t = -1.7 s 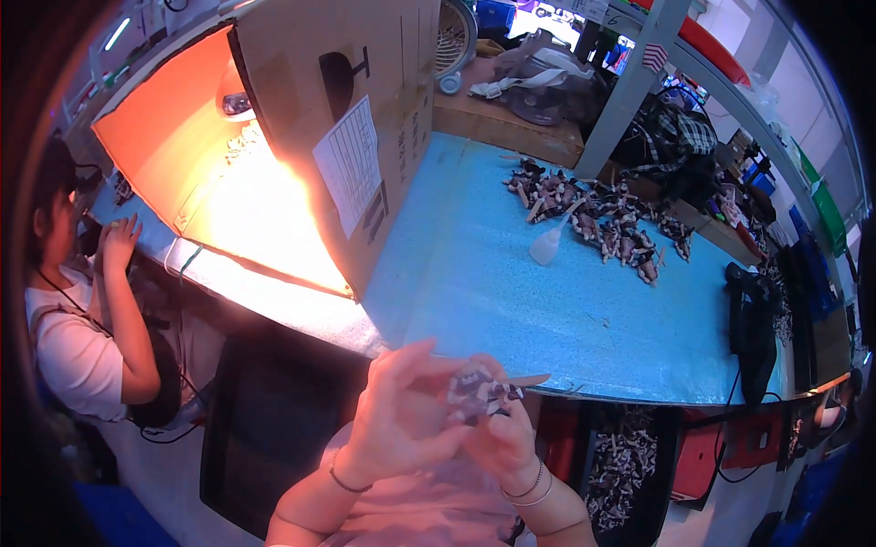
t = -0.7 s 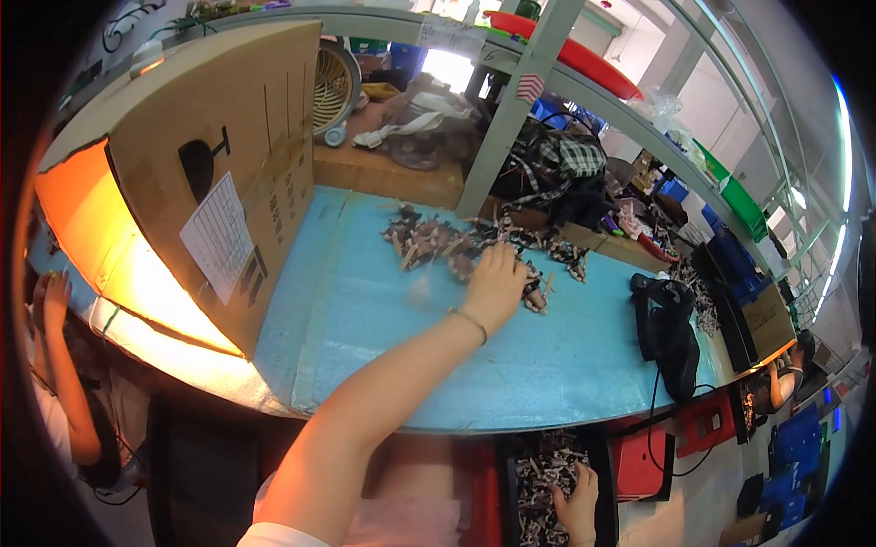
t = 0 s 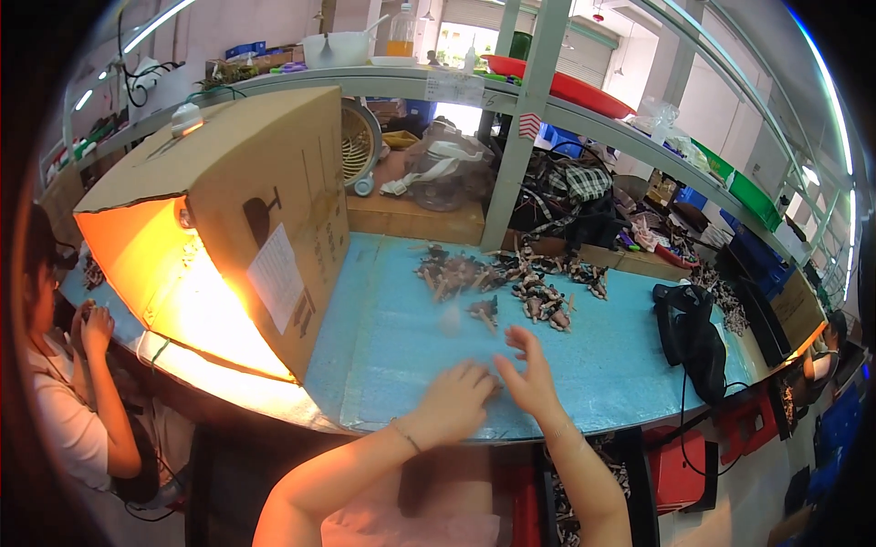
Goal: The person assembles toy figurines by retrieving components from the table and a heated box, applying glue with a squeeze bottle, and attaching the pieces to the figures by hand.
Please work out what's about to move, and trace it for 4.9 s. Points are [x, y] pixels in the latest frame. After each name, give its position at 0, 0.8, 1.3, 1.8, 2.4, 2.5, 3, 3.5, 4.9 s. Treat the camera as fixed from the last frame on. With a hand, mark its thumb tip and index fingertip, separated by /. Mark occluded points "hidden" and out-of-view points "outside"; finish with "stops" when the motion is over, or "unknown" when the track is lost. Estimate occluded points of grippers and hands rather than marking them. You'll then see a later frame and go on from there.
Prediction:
white glue squeeze bottle: [450, 319] [460, 362] [491, 421] [488, 433] [496, 439] [496, 439] [498, 441] [495, 441] [508, 435]
brown and black toy figurine: [490, 386] [360, 397] [387, 406] [394, 412] [390, 410] [390, 409] [387, 410] stops
left hand: [488, 406]/[494, 378] [362, 408]/[366, 389] [387, 421]/[372, 398] [389, 424]/[376, 408] [389, 424]/[373, 404] [386, 424]/[371, 403] [387, 427]/[371, 401] [387, 427]/[371, 396] [389, 434]/[370, 402]
right hand: [497, 359]/[513, 330] [457, 377]/[469, 359] [490, 455]/[512, 408] [466, 470]/[495, 423] [485, 480]/[507, 430] [488, 481]/[510, 430] [474, 473]/[500, 429] [486, 484]/[503, 433] [495, 470]/[516, 414]

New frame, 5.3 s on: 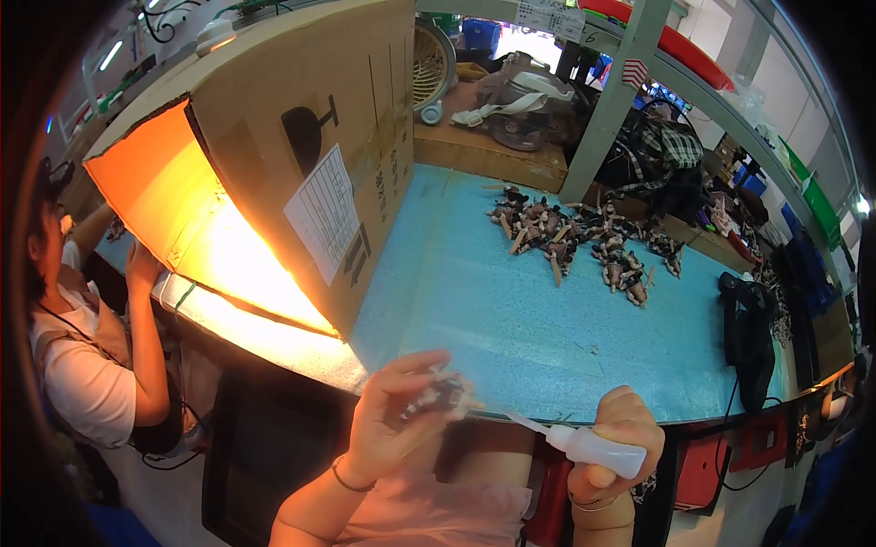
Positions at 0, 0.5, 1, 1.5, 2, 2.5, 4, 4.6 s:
white glue squeeze bottle: [598, 450] [547, 291] [536, 279] stops
brown and black toy figurine: [442, 395] [380, 395] [262, 419] [197, 447] [219, 441] [243, 423] [443, 420] [457, 423]
left hand: [445, 418]/[429, 384] [379, 413]/[373, 379] [247, 435]/[261, 402] [193, 468]/[192, 437] [209, 462]/[214, 428] [229, 435]/[238, 408] [437, 431]/[449, 398] [441, 432]/[454, 399]
right hand: [563, 488]/[603, 422] [531, 303]/[549, 287] [325, 381]/[307, 357] [271, 251]/[275, 241] [312, 258]/[319, 253] [287, 254]/[293, 256] [489, 400]/[488, 384] [492, 408]/[484, 395]

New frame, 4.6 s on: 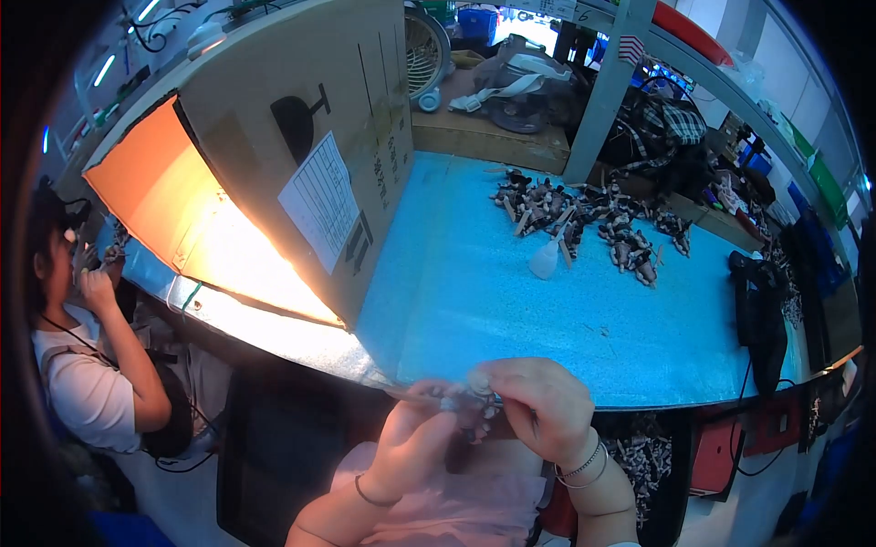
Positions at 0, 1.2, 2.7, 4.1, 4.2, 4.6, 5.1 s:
brown and black toy figurine: [465, 409] [445, 390] [492, 406] [481, 429] [498, 426] hidden hidden
small beige figurine piece: [478, 382] [468, 373] [490, 381] [481, 409] [499, 407] hidden hidden
left hand: [449, 419]/[462, 385] [453, 408]/[439, 375] [498, 449]/[465, 374] [479, 436]/[469, 413] [491, 440]/[495, 407] [521, 392]/[527, 364] [524, 395]/[529, 376]
right hand: [501, 393]/[492, 379] [484, 398]/[487, 381] [483, 445]/[489, 365] [481, 465]/[471, 454] [493, 458]/[490, 440] [659, 448]/[687, 417] [673, 206]/[676, 209]

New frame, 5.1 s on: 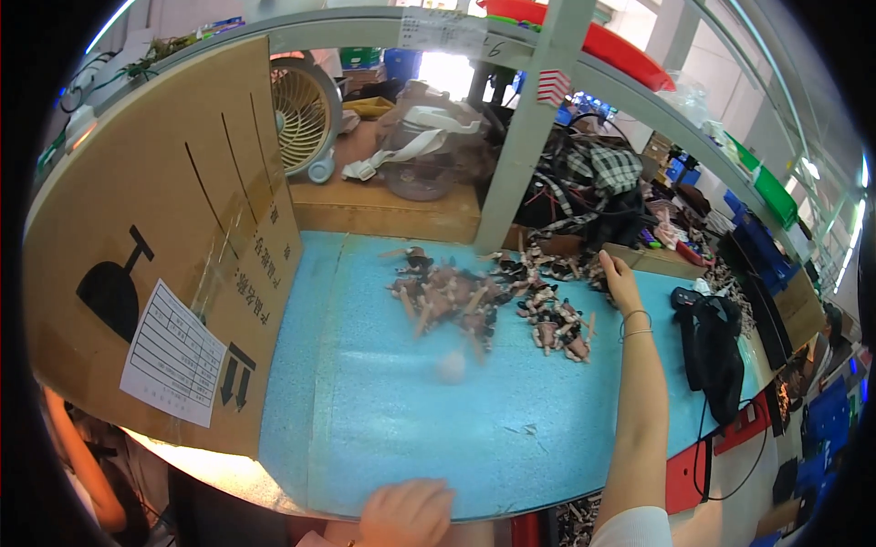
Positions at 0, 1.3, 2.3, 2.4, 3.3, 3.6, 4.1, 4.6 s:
white glue squeeze bottle: [452, 365] [452, 365] [452, 365] [452, 365] [509, 462] [541, 517] outside outside
brown and black toy figurine: hidden [533, 410] [376, 481] [379, 481] [348, 494] [350, 497] [364, 508] [363, 511]
left hand: [445, 508]/[445, 493] [433, 511]/[435, 500] [383, 494]/[372, 461] [384, 495]/[373, 463] [355, 503]/[334, 479] [363, 504]/[331, 492] [365, 514]/[337, 520] [368, 517]/[340, 525]
right hand: [601, 255]/[604, 255] [538, 422]/[546, 403] [461, 419]/[473, 380] [458, 412]/[472, 372] [504, 470]/[509, 445] [555, 536]/[551, 482] outside outside

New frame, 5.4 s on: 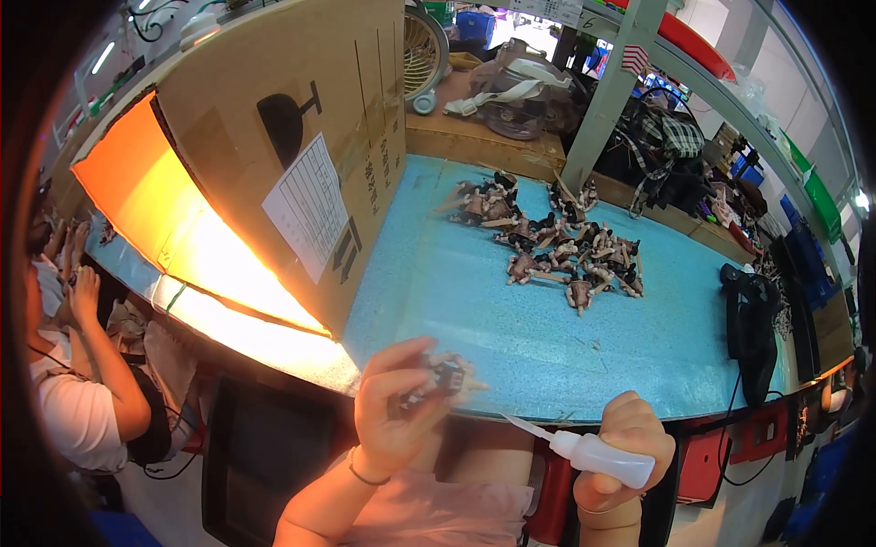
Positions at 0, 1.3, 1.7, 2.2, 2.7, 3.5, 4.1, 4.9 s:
white glue squeeze bottle: [604, 458] [613, 443] [609, 438] [520, 280] [520, 288] stops
brown and black toy figurine: [443, 379] [445, 384] [439, 381] [406, 419] [284, 467] [265, 445] [265, 447] [478, 416]
left hand: [446, 394]/[426, 374] [455, 402]/[436, 376] [451, 405]/[427, 373] [418, 436]/[403, 401] [274, 486]/[276, 443] [241, 463]/[254, 427] [247, 466]/[255, 426] [473, 428]/[470, 401]
right hand: [580, 504]/[610, 436] [597, 491]/[618, 421] [593, 478]/[618, 415] [511, 294]/[524, 276] [342, 366]/[331, 355] [277, 262]/[282, 256] [252, 328]/[255, 325] [521, 395]/[528, 379]

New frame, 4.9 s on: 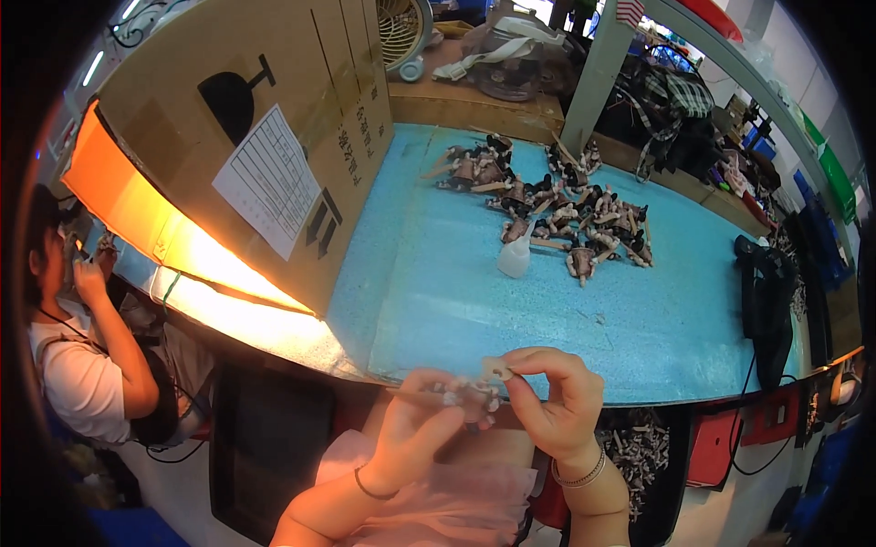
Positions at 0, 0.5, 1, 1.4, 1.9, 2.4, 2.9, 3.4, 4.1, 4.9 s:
brown and black toy figurine: [463, 399] [464, 411] [457, 414] [440, 400] [446, 389] [452, 387] [500, 417] [505, 425] [492, 428] [433, 386]
small beige figurine piece: [495, 369] [477, 391] [474, 400] [467, 387] [469, 373] [468, 365] [502, 391] [508, 400] [502, 407] [430, 363]
left hand: [457, 412]/[454, 383] [452, 425]/[458, 392] [452, 432]/[450, 397] [459, 417]/[433, 382] [459, 408]/[440, 378] [466, 408]/[447, 380] [505, 463]/[487, 381] [497, 467]/[483, 380] [479, 456]/[485, 395] [450, 425]/[424, 351]
right hand: [509, 377]/[516, 359] [502, 402]/[498, 384] [498, 421]/[497, 399] [491, 411]/[488, 399] [497, 397]/[494, 381] [469, 406]/[479, 368] [505, 460]/[510, 375] [499, 461]/[503, 384] [487, 461]/[498, 386] [526, 422]/[530, 419]

